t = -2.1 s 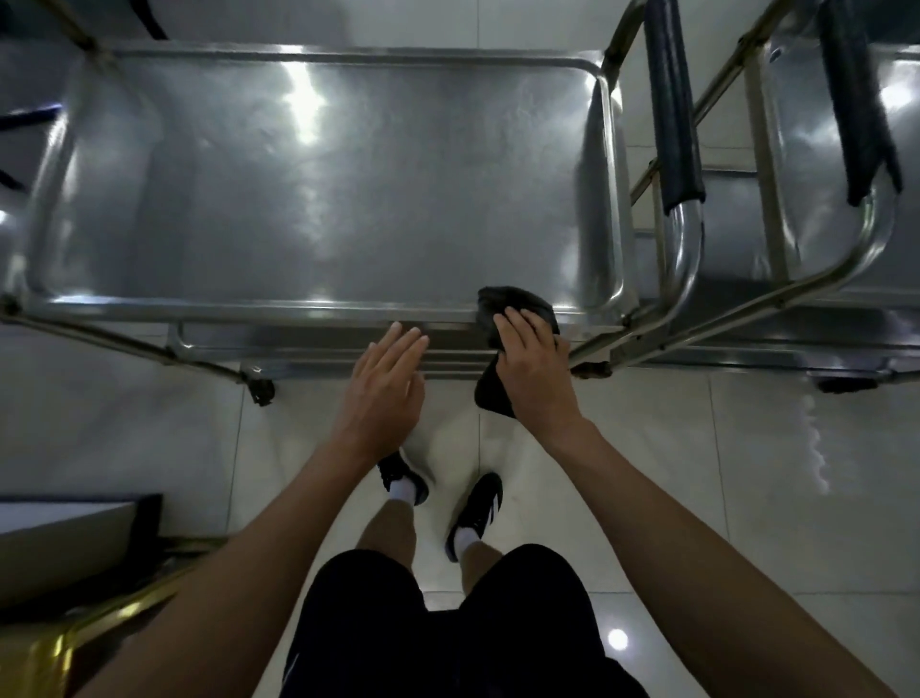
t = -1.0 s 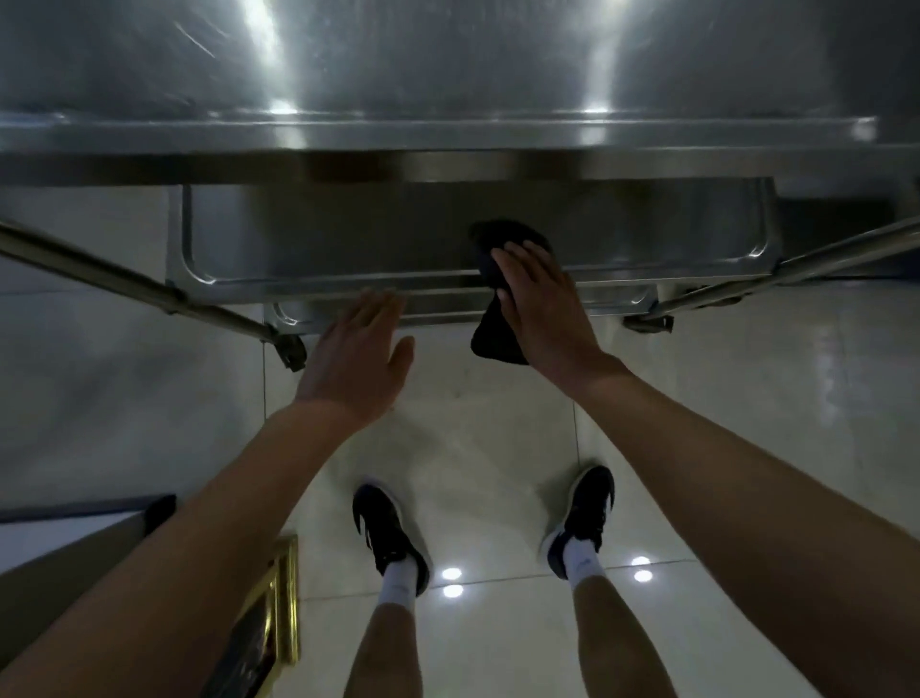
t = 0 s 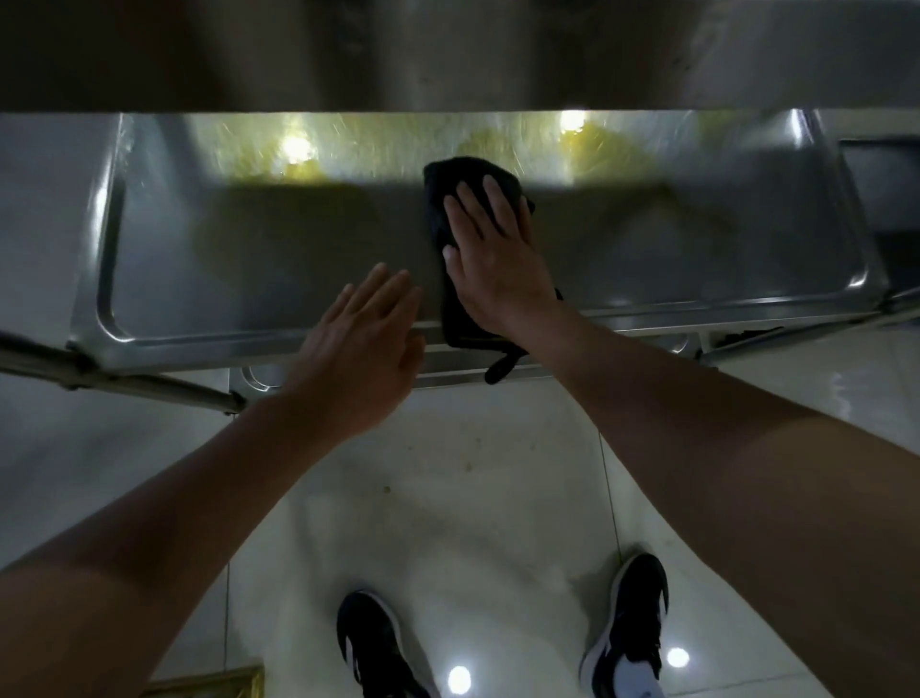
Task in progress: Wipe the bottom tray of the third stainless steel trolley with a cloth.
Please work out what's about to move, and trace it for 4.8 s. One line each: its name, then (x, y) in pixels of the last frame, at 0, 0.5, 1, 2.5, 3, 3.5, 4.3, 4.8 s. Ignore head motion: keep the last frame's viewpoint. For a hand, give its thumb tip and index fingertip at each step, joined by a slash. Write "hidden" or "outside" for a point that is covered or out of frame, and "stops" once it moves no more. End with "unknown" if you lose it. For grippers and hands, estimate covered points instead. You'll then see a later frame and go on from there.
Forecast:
black cleaning cloth: (474, 252) (527, 228) (662, 228) (687, 189) (540, 195) (442, 184) (625, 151) (772, 162)
left hand: (417, 336)/(413, 286) (468, 314)/(457, 262) (613, 303)/(602, 252) (653, 270)/(642, 222) (488, 285)/(471, 236) (416, 286)/(399, 237) (592, 256)/(578, 209) (703, 249)/(694, 199)
right hand: (450, 245)/(455, 198) (507, 221)/(515, 176) (649, 220)/(661, 175) (670, 184)/(678, 139) (516, 189)/(522, 141) (418, 178)/(419, 130) (611, 143)/(618, 102) (762, 150)/(776, 112)

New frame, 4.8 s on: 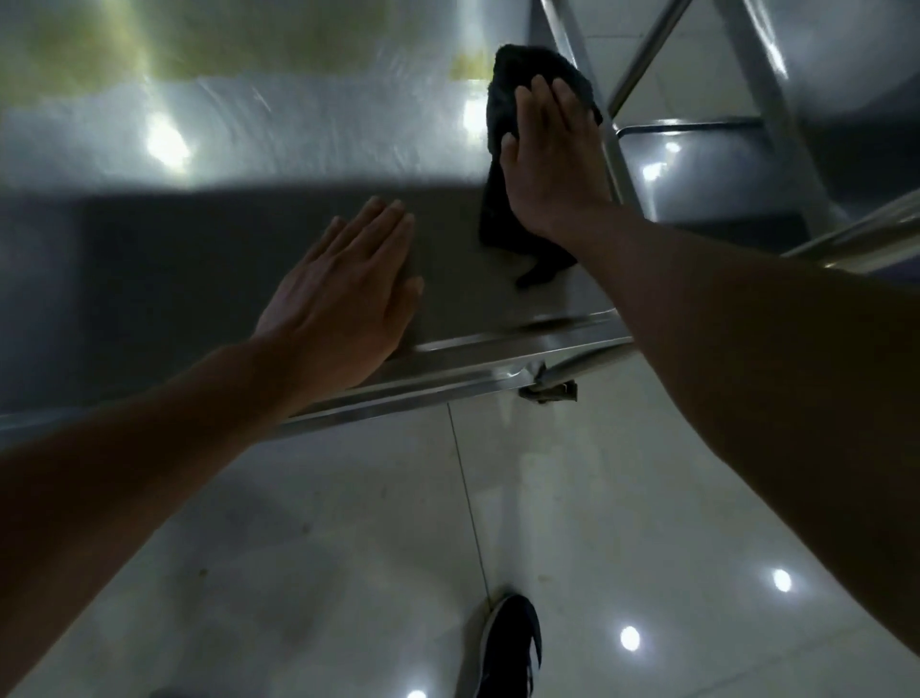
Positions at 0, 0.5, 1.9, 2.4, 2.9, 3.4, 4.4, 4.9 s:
black cleaning cloth: (535, 151) (584, 221) outside outside outside outside (159, 191) (413, 180)
left hand: (415, 273)/(405, 206) (459, 308)/(450, 241) outside outside outside outside (1, 350)/(3, 275) (333, 296)/(323, 233)
right hand: (513, 137)/(529, 88) (559, 212)/(577, 158) outside outside outside outside (96, 187)/(108, 114) (378, 170)/(391, 110)

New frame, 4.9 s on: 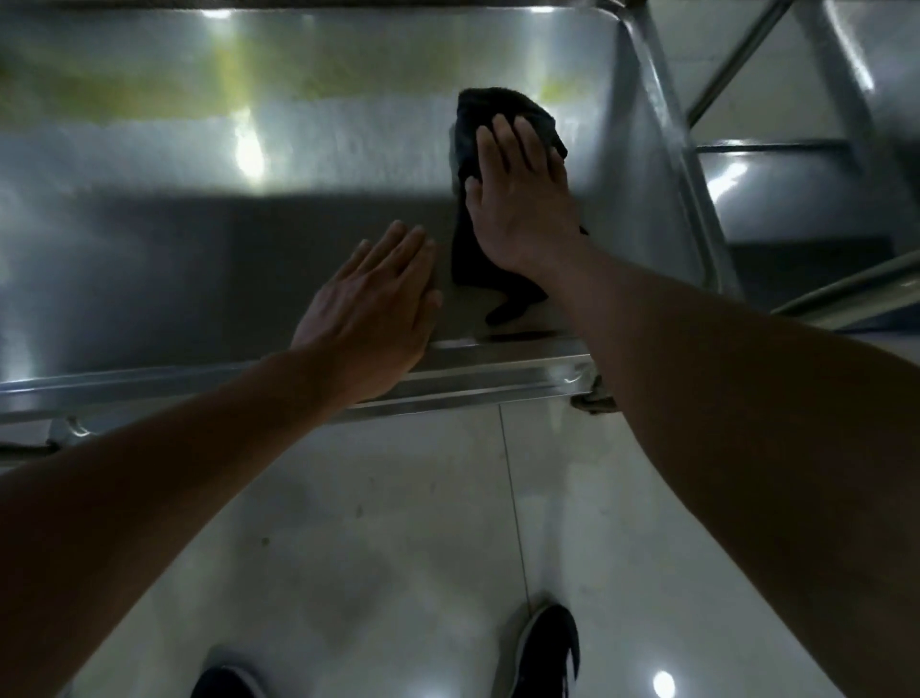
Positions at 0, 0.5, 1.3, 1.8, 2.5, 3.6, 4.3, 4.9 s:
black cleaning cloth: (503, 190) (643, 201) (597, 269) (364, 282) (14, 308) outside (231, 195) (476, 185)
left hand: (435, 286)/(428, 232) (584, 274)/(571, 220) (451, 332)/(443, 278) (202, 373)/(208, 314) outside outside (139, 327)/(153, 270) (413, 285)/(405, 236)
right hand: (474, 180)/(489, 128) (615, 188)/(630, 138) (560, 257)/(583, 202) (318, 274)/(338, 211) outside outside (181, 188)/(188, 135) (446, 177)/(454, 127)

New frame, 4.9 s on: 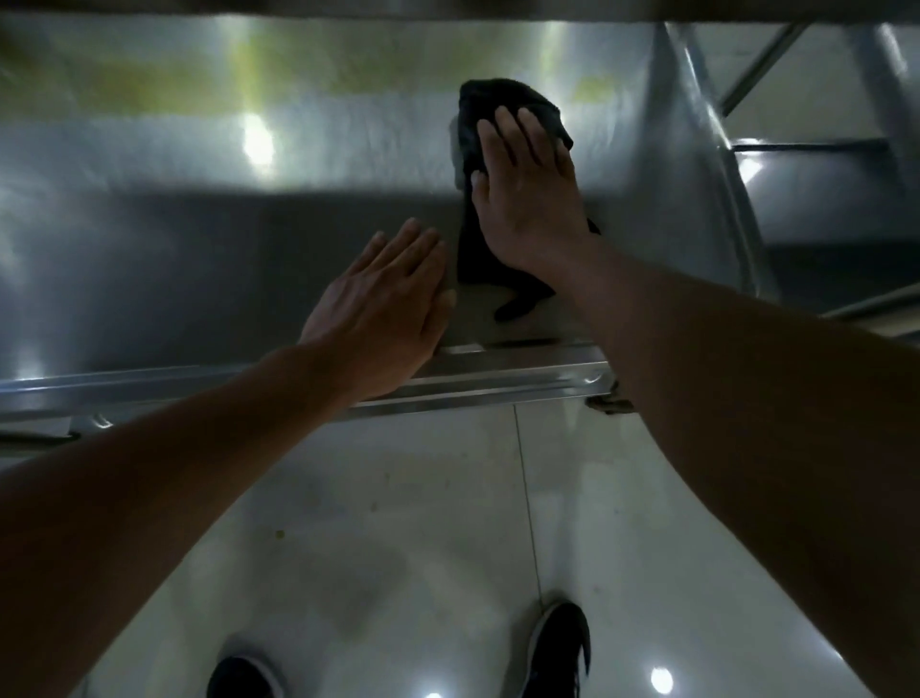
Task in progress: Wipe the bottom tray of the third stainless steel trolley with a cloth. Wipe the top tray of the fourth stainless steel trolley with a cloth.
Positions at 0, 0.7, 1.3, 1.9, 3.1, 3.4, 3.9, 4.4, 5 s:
black cleaning cloth: (510, 184) (690, 228) (615, 310) (308, 366) hidden hidden hidden hidden hidden
left hand: (451, 286)/(441, 235) (597, 295)/(583, 244) (460, 358)/(458, 321) (105, 445)/(133, 398) unknown
right hand: (480, 176)/(490, 124) (663, 215)/(675, 166) (571, 313)/(592, 255) (275, 409)/(266, 330) unknown

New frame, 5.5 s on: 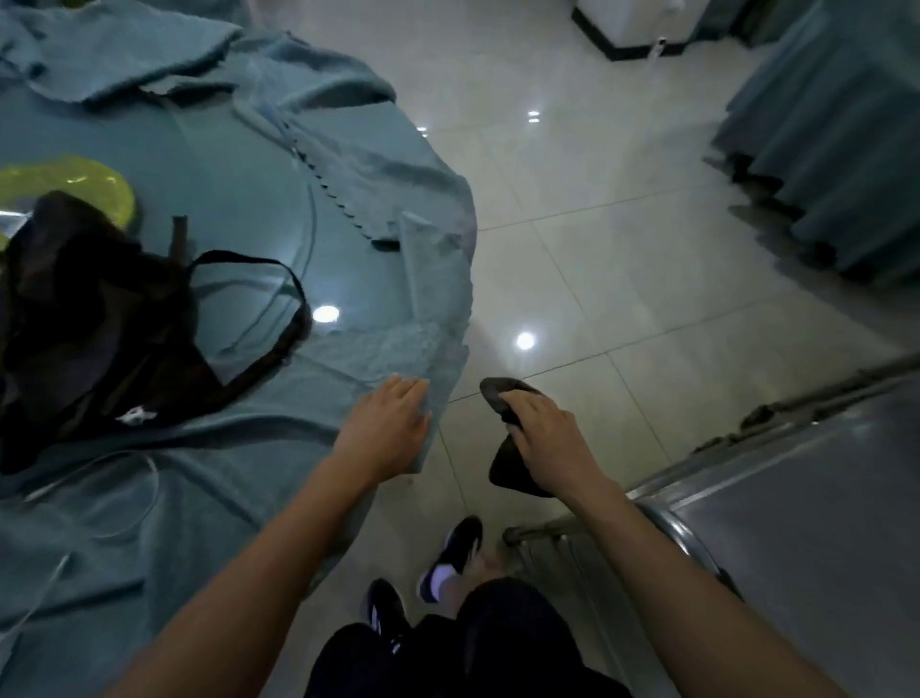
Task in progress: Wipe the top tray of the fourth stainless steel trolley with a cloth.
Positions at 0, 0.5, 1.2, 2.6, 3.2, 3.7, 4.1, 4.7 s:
black cleaning cloth: (515, 436) (602, 367) (707, 354) (758, 380) (713, 410) (728, 462) (738, 479) (744, 510)
left hand: (425, 412)/(421, 391) (545, 322)/(545, 301) (660, 284)/(668, 275) (804, 317)/(812, 333) (768, 369)/(771, 388) (752, 422)/(763, 441) (759, 434)/(769, 454) (748, 454)/(761, 475)
right hand: (512, 426)/(506, 395) (604, 362)/(605, 337) (711, 343)/(721, 331) (765, 380)/(779, 391) (721, 413)/(731, 432) (734, 460)/(744, 482) (748, 473)/(758, 500) (760, 506)/(771, 534)

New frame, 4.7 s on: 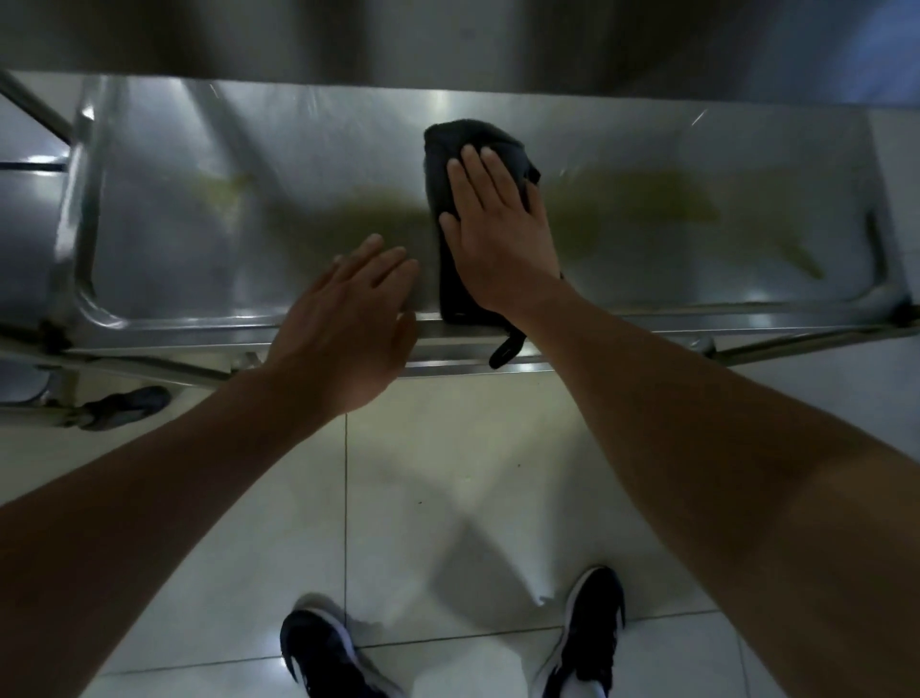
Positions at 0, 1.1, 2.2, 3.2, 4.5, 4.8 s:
black cleaning cloth: (477, 223) (828, 219) (670, 277) (216, 281) (235, 202) (360, 196)
left hand: (408, 316)/(408, 260) (775, 293)/(759, 244) (585, 341)/(580, 285) (160, 405)/(146, 345) (187, 349)/(171, 291) (311, 329)/(299, 277)
right hand: (449, 211)/(463, 159) (816, 201)/(835, 157) (642, 271)/(662, 220) (173, 295)/(173, 233) (190, 198)/(192, 143) (324, 183)/(329, 129)

